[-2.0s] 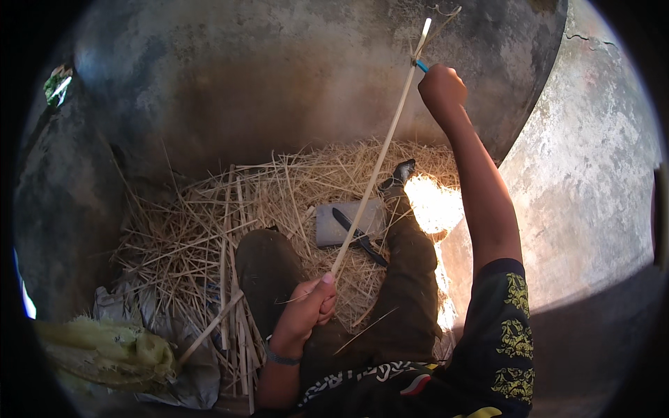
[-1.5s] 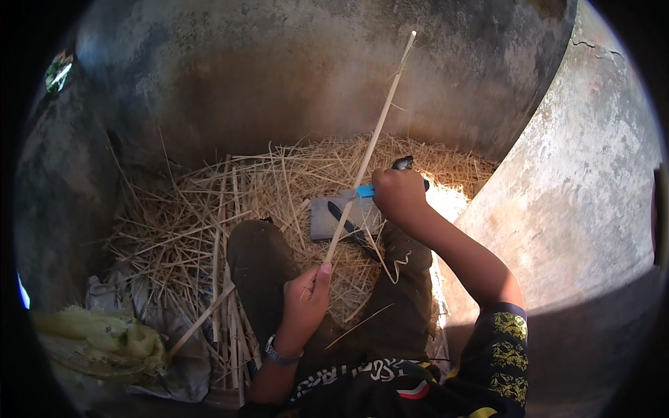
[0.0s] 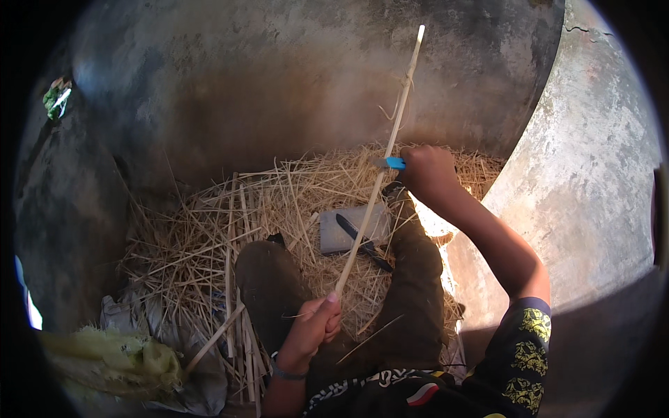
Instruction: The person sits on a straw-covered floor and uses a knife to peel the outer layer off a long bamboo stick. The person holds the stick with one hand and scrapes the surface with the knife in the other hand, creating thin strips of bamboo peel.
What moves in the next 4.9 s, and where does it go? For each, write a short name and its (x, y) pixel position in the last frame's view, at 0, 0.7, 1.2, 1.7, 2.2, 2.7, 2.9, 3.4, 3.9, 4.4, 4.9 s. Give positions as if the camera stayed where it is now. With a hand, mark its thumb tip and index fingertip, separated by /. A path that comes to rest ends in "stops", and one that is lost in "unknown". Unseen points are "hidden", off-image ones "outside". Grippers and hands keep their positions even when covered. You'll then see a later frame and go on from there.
long bamboo stick: (385, 167) (381, 161) (385, 174) (379, 179) (401, 198) (396, 211) (372, 201) (403, 201) (394, 199) stops
blue utility knife: (396, 163) (414, 83) (396, 178) (388, 185) (426, 156) (374, 280) (363, 265) (426, 214) (422, 259) (412, 274) (368, 288)
left hand: (332, 293)/(331, 317) (329, 293)/(329, 318) (341, 296)/(338, 314) (339, 296)/(338, 315) (351, 302)/(349, 315) (350, 298)/(357, 311) (341, 293)/(349, 304) (345, 300)/(355, 315) (337, 301)/(346, 317) (339, 304)/(347, 319) (341, 308)/(347, 325)
right hand: (408, 161)/(411, 163) (421, 95)/(423, 99) (409, 174)/(413, 176) (401, 185)/(403, 188) (421, 176)/(424, 177) (386, 276)/(389, 277) (381, 253)/(384, 253) (399, 215)/(416, 229) (383, 256)/(408, 281) (376, 290)/(405, 297) (363, 281)/(371, 282)

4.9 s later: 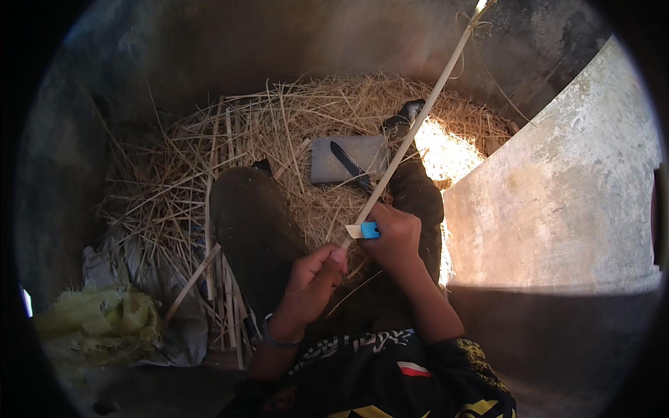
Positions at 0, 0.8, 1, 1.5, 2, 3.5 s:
long bamboo stick: (414, 131) (370, 125) (373, 116) (406, 124) (411, 129) (424, 140)
blue utility knife: (369, 230) (356, 197) (365, 175) (375, 215) (403, 171) (470, 83)
left hand: (338, 252)/(343, 273) (327, 236)/(331, 259) (330, 240)/(333, 262) (341, 246)/(344, 268) (345, 246)/(345, 268) (336, 248)/(344, 273)
right hand: (363, 221)/(373, 223) (365, 162)/(367, 174) (380, 146)/(382, 154) (374, 187)/(382, 196) (399, 156)/(402, 155) (468, 91)/(475, 96)

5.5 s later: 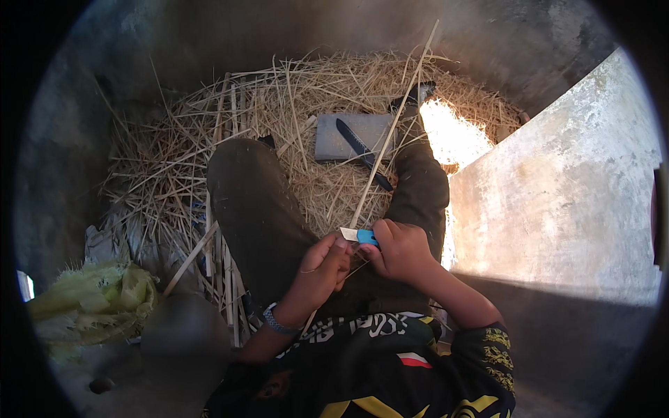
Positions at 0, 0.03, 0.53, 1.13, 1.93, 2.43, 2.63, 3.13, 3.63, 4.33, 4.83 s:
long bamboo stick: (387, 144) (385, 144) (404, 151) (430, 160) (429, 146) (427, 142) (429, 135) (423, 136) (408, 149) (410, 149) (401, 159)
blue utility knife: (367, 237) (370, 235) (419, 156) (488, 76) (439, 139) (395, 212) (401, 201) (436, 131) (408, 158) (399, 180) (403, 167)
left hand: (343, 239)/(350, 254) (343, 240)/(350, 254) (351, 250)/(355, 261) (358, 269)/(355, 278) (355, 264)/(351, 282) (351, 262)/(348, 283) (350, 261)/(346, 283) (346, 259)/(345, 277) (352, 263)/(350, 277) (350, 267)/(347, 282) (342, 263)/(346, 279)
right hand: (362, 246)/(381, 237) (364, 244)/(384, 236) (413, 169)/(427, 169) (483, 83)/(492, 92) (436, 147)/(447, 153) (400, 214)/(420, 206) (391, 221)/(415, 210) (440, 142)/(449, 143) (412, 170)/(427, 173) (399, 188)/(415, 186) (405, 173)/(419, 176)

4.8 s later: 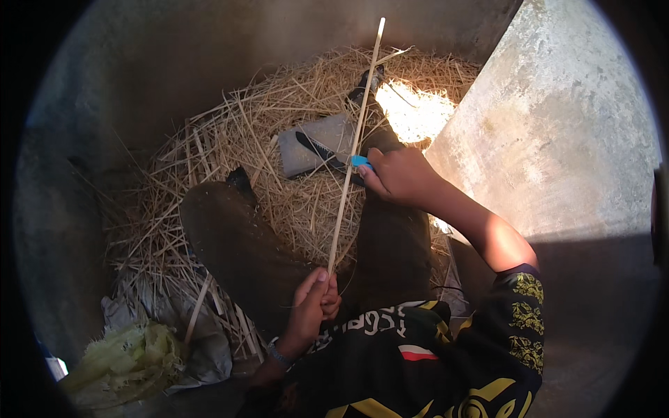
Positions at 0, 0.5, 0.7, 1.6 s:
long bamboo stick: (353, 155) (347, 161) (340, 155) (356, 142)
blue utility knife: (360, 162) (362, 143) (348, 173) (378, 73)
right hand: (362, 168)/(380, 165) (356, 163)/(377, 165) (352, 180)/(370, 178) (377, 81)/(392, 91)

